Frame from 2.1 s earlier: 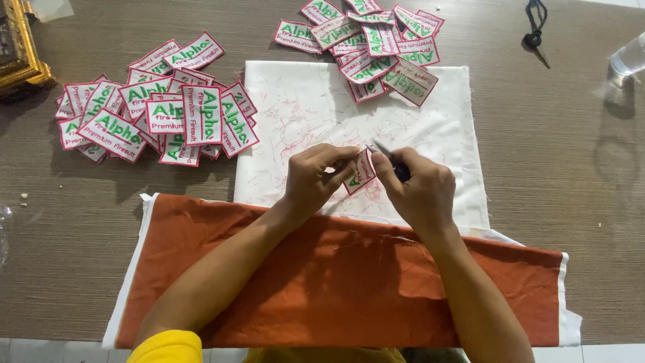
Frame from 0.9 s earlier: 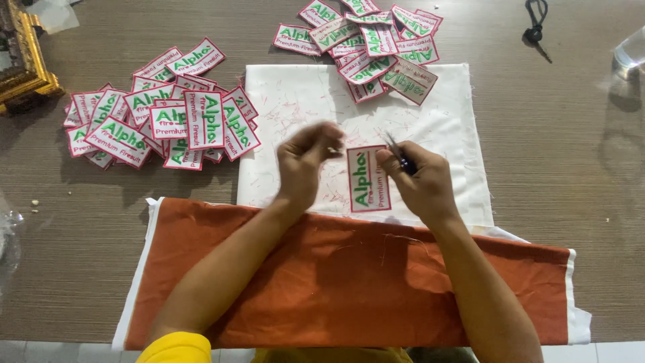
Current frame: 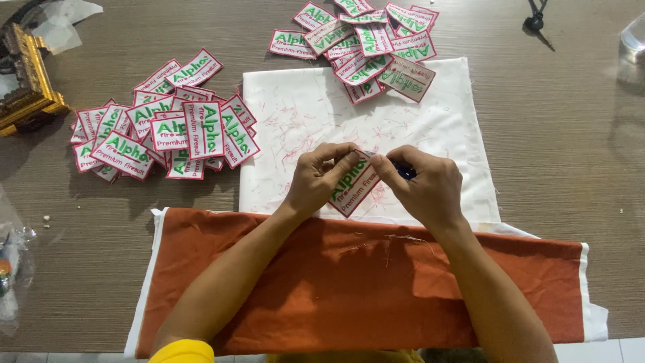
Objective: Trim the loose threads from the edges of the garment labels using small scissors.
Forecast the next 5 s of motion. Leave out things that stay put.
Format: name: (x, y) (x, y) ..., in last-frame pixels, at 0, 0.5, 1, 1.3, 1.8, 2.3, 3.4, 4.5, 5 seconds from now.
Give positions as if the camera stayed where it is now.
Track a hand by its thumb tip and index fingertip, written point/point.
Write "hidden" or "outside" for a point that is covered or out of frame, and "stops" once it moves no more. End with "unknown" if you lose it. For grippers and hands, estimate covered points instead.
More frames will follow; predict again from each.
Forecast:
white Alpha label with red border: (356, 184) (358, 181) (367, 153) (366, 163) (364, 163) (366, 163) (363, 174) (370, 159) (363, 170)
small black thread snips: (402, 168) (398, 160) (397, 152) (385, 155) (387, 159) (408, 164) (390, 172) (410, 154) (385, 157)
left hand: (356, 153)/(360, 145) (363, 156)/(366, 147) (351, 152)/(355, 141) (352, 154)/(358, 143) (353, 157)/(354, 130) (355, 161)/(350, 122) (347, 170)/(348, 142) (341, 147)/(350, 142) (348, 155)/(356, 146)
right hand: (378, 153)/(387, 164) (375, 162)/(382, 160) (380, 148)/(399, 145) (369, 156)/(390, 150) (369, 158)/(393, 152) (380, 149)/(395, 156) (372, 173)/(391, 166) (374, 148)/(377, 162) (372, 160)/(392, 144)

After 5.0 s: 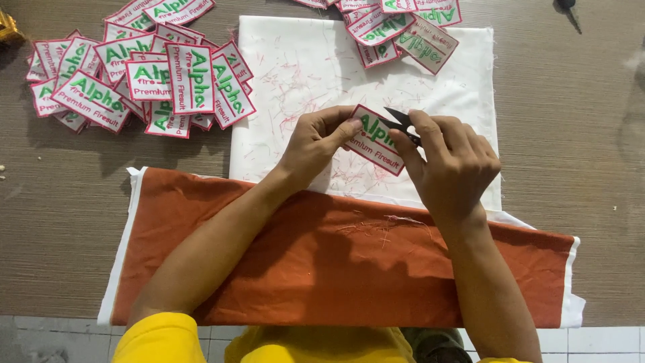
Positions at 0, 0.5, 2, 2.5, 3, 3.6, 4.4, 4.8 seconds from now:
white Alpha label with red border: (378, 139) (375, 142) (376, 153) (379, 147) (379, 142) (380, 153) (403, 122) (401, 113)
small black thread snips: (406, 126) (412, 136) (413, 149) (417, 145) (417, 133) (429, 129) (456, 120) (455, 122)
left hand: (364, 120)/(372, 111) (361, 120)/(371, 109) (339, 90)/(350, 94) (314, 91)/(313, 57) (365, 118)/(371, 111) (367, 125)/(376, 119) (284, 80)/(331, 116) (358, 116)/(368, 105)
right hand: (391, 129)/(416, 112) (389, 139)/(406, 119) (388, 144)/(390, 152) (392, 140)/(399, 157) (396, 134)/(418, 127) (412, 125)/(424, 121) (431, 112)/(421, 128) (428, 113)/(419, 120)

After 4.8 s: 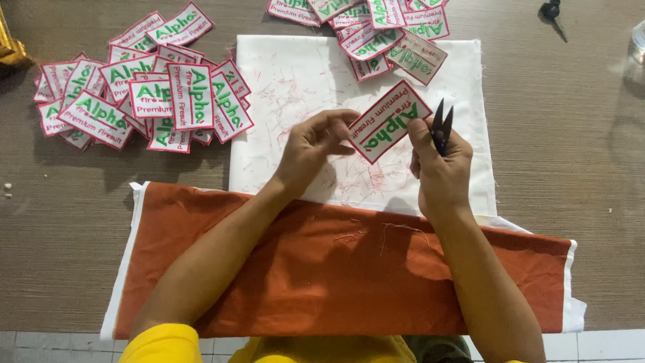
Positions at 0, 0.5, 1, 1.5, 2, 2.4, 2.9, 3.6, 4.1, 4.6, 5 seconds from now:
white Alpha label with red border: (389, 122) (393, 112) (367, 119) (363, 156) (370, 169) (371, 172) (368, 163) (356, 145) (357, 144) (359, 147) (361, 151)
small black thread snips: (441, 130) (447, 128) (414, 140) (421, 145) (409, 149) (410, 157) (436, 130) (404, 149) (409, 142) (405, 149) (401, 148)
left hand: (348, 126)/(358, 115) (315, 115)/(341, 101) (360, 123)/(362, 119) (367, 152)/(367, 145) (369, 165)/(369, 160) (371, 171)/(370, 168) (368, 161)/(368, 154) (359, 142)/(359, 134) (356, 139)/(357, 134) (358, 143)/(360, 135) (365, 146)/(367, 139)
right hand: (415, 122)/(407, 129) (419, 121)/(414, 127) (389, 141)/(382, 155) (390, 141)/(392, 135) (377, 145)/(379, 142) (376, 140)/(377, 140) (412, 123)/(400, 132) (394, 145)/(397, 149) (405, 136)/(407, 144) (397, 142)/(401, 152) (392, 142)/(396, 150)

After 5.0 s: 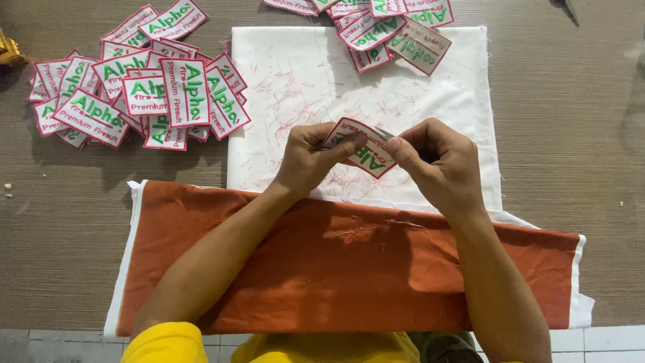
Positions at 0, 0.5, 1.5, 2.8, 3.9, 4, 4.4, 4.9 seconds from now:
white Alpha label with red border: (362, 147) (366, 152) (377, 163) (378, 170) (368, 168) (367, 169) (366, 149) (380, 155)
small black thread snips: (403, 143) (401, 145) (390, 140) (396, 141) (389, 139) (387, 141) (420, 137) (455, 115)
left hand: (366, 142)/(368, 135) (368, 147)/(368, 141) (368, 140)/(376, 152) (370, 147)/(380, 158) (359, 137)/(367, 149) (361, 139)/(369, 151) (359, 134)/(359, 134) (365, 141)/(362, 144)
right hand: (394, 137)/(399, 146) (394, 138)/(399, 146) (388, 140)/(388, 143) (394, 136)/(398, 151) (386, 133)/(385, 141) (382, 136)/(381, 141) (381, 148)/(392, 134) (433, 105)/(428, 107)

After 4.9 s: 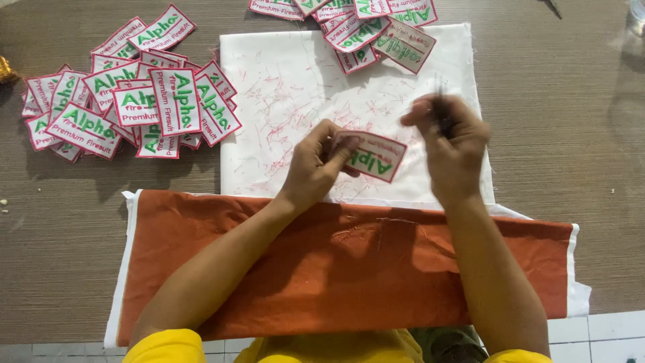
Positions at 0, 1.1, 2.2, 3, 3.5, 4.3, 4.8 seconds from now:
white Alpha label with red border: (370, 155) (351, 159) (345, 169) (342, 170) (343, 170) (350, 178) (351, 180)
small black thread snips: (441, 113) (395, 136) (388, 150) (385, 166) (385, 164) (399, 161) (396, 164)
left hand: (355, 142)/(352, 145) (345, 134)/(353, 126) (347, 145)/(358, 140) (346, 146)/(356, 131) (348, 148)/(359, 131) (354, 158)/(352, 121) (354, 160)/(350, 120)
right hand: (419, 105)/(415, 106) (380, 138)/(400, 127) (375, 146)/(385, 144) (371, 169)/(388, 158) (372, 167)/(389, 157) (379, 160)/(404, 151) (379, 162)/(402, 154)

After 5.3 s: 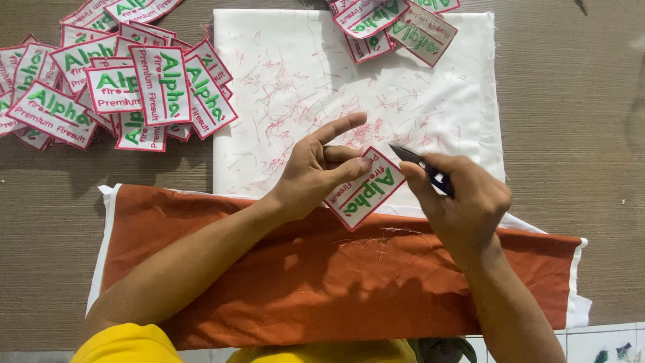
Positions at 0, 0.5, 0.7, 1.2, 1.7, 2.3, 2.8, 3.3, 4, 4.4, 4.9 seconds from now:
white Alpha label with red border: (363, 188) (355, 184) (358, 187) (357, 187) (361, 182) (358, 179) (371, 188) (366, 180) (362, 166) stops
small black thread snips: (423, 168) (408, 166) (407, 164) (410, 165) (413, 164) (423, 175) (434, 168) (459, 134) (405, 157) (408, 172) (409, 168)
left hand: (368, 166)/(363, 119) (365, 162)/(370, 139) (367, 173)/(374, 145) (367, 171)/(375, 139) (368, 168)/(375, 134) (366, 166)/(373, 132) (378, 177)/(381, 139) (371, 166)/(375, 153) (367, 154)/(370, 136) (364, 162)/(371, 137) (368, 164)/(372, 132)
right hand: (402, 164)/(427, 159) (398, 167)/(415, 152) (400, 165)/(414, 153) (403, 164)/(420, 154) (410, 165)/(423, 155) (409, 169)/(421, 166) (388, 170)/(396, 147) (432, 131)/(424, 130) (393, 158)/(414, 149) (386, 175)/(400, 162) (392, 171)/(409, 159)

